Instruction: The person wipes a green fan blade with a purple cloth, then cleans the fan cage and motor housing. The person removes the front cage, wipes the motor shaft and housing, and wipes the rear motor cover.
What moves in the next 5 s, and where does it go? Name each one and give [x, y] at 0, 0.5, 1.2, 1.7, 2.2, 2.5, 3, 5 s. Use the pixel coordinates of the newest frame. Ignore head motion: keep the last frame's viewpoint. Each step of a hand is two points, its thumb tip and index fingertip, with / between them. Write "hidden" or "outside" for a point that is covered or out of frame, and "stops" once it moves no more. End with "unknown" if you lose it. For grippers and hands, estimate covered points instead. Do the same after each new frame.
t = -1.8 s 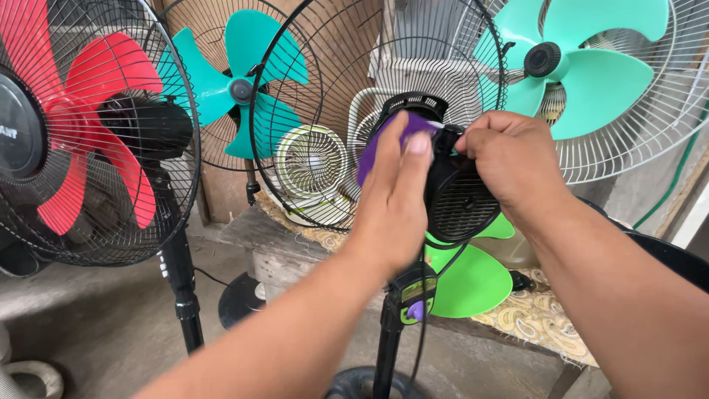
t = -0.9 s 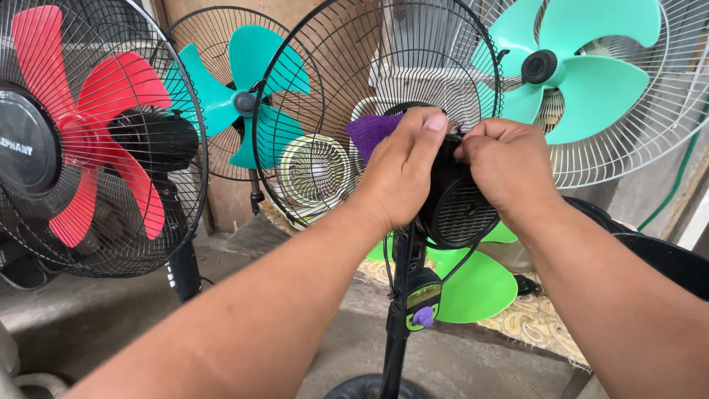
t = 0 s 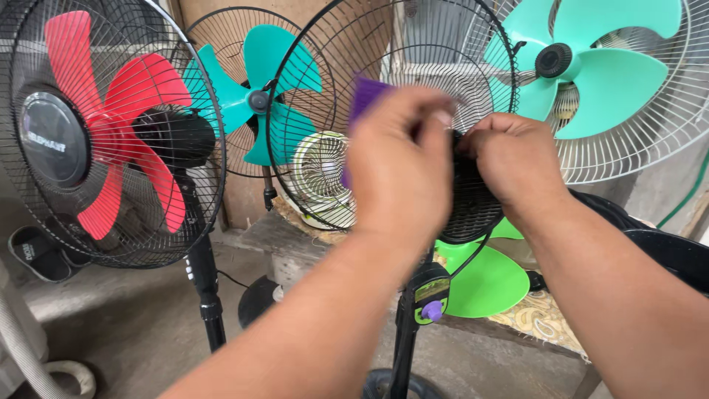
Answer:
purple and grey cleaning cloth: [366, 105] [441, 322] [455, 326] [407, 276] [373, 267] [373, 291] [363, 319] [506, 129]
black power cord: [411, 193] [411, 193] [411, 193] [380, 216] [374, 209] [392, 212] [371, 149] [282, 372]
black bladeless stand fan: [460, 188] [435, 178] [440, 182] stops
left hand: [442, 121]/[445, 111] [424, 279]/[430, 268] [378, 239]/[366, 231] [397, 246]/[377, 248] [385, 165]/[397, 154] [415, 157]/[369, 172] [377, 25]/[382, 66] [298, 268]/[289, 270]
right hand: [472, 140]/[463, 145] [477, 145]/[468, 142] [461, 317]/[443, 298] [418, 264]/[406, 267] [382, 271]/[383, 271] [383, 291]/[380, 293] [371, 316]/[376, 324] [482, 88]/[471, 88]

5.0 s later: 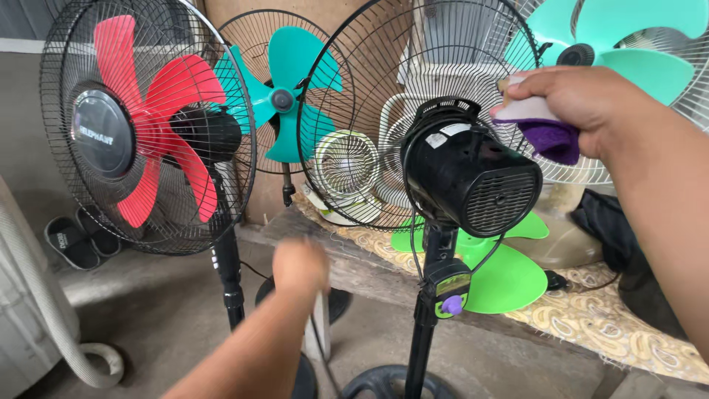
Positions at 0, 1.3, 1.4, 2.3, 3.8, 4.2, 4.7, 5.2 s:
purple and grey cleaning cloth: [541, 126] [571, 291] [598, 244] [552, 81] [601, 193] [517, 109] [515, 110] hidden
black power cord: [321, 349] [548, 331] [581, 305] [405, 271] [409, 181] [444, 133] [433, 140] [417, 147]
left hand: [320, 258]/[312, 260] [425, 180]/[410, 181] [420, 181]/[409, 177] [426, 116]/[421, 131] [415, 209]/[412, 203] [436, 162]/[415, 153] [433, 185]/[412, 163] [422, 183]/[402, 168]
right hand: [517, 84]/[506, 83] [527, 253]/[531, 254] [549, 221]/[541, 208] [557, 23]/[548, 33] [563, 155]/[583, 146] [506, 61]/[513, 45] [483, 83]/[453, 82] [446, 103]/[416, 108]

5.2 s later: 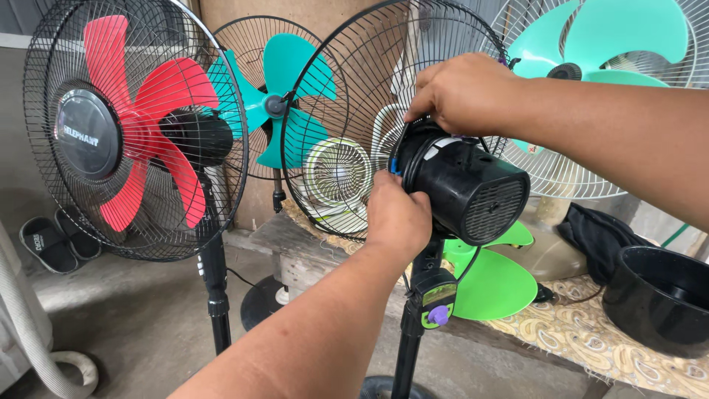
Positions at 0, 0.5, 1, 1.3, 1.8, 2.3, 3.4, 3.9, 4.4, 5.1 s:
purple and grey cleaning cloth: hidden hidden hidden hidden hidden [464, 71] [456, 88] [494, 152] [539, 228] [520, 259]
black power cord: [410, 157] [402, 164] [405, 166] [414, 173] [407, 178] [417, 173] [410, 180] [424, 181] [434, 149] [434, 150]
black bladeless stand fan: [456, 184] [451, 185] [453, 189] [463, 191] [456, 194] [466, 187] [463, 194] [472, 190] [457, 167] [453, 174]
left hand: [414, 193]/[394, 178] [402, 196]/[387, 181] [403, 197]/[393, 187] [418, 209]/[403, 201] [415, 206]/[399, 195] [424, 204]/[406, 196] [414, 209]/[396, 174] [428, 214]/[392, 160] [429, 210]/[430, 195] [439, 188]/[423, 182]
right hand: [438, 116]/[409, 120] [427, 120]/[400, 135] [417, 130]/[400, 140] [418, 144]/[403, 156] [420, 151]/[408, 162] [426, 144]/[413, 157] [421, 150]/[402, 164] [424, 157]/[406, 170] [467, 176]/[517, 131] [446, 210]/[498, 175]

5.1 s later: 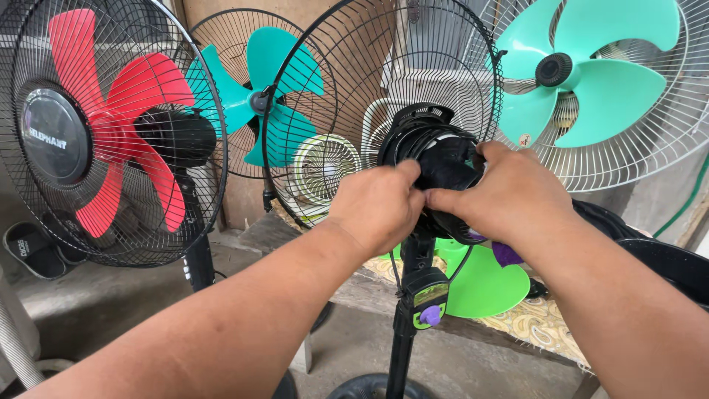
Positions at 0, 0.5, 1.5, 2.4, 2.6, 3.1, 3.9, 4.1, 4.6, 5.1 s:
purple and grey cleaning cloth: [505, 253] [507, 255] [495, 165] [459, 208] [479, 194] [505, 141] [469, 141] [451, 149] [460, 141] [544, 192]
black power cord: [415, 144] [410, 174] [438, 140] [438, 140] [438, 140] [438, 140] [438, 140] [438, 140] [418, 172] [412, 168]
black bladeless stand fan: [438, 168] [438, 175] [452, 184] [463, 172] [453, 176] [447, 180] [441, 176] [437, 176] [447, 180] [450, 178]
left hand: [423, 183]/[407, 177] [393, 233]/[389, 225] [446, 145]/[427, 178] [457, 145]/[470, 179] [440, 150]/[436, 190] [439, 223]/[424, 241] [409, 199]/[409, 211] [414, 196]/[415, 210] [413, 223]/[410, 227] [410, 212]/[405, 218]
right hand: [431, 205]/[483, 168] [428, 211]/[484, 156] [498, 162]/[495, 155] [441, 225]/[504, 191] [492, 197]/[532, 169] [542, 112]/[529, 102] [489, 114]/[483, 108] [477, 120]/[471, 112] [486, 117]/[488, 111] [500, 148]/[481, 146]

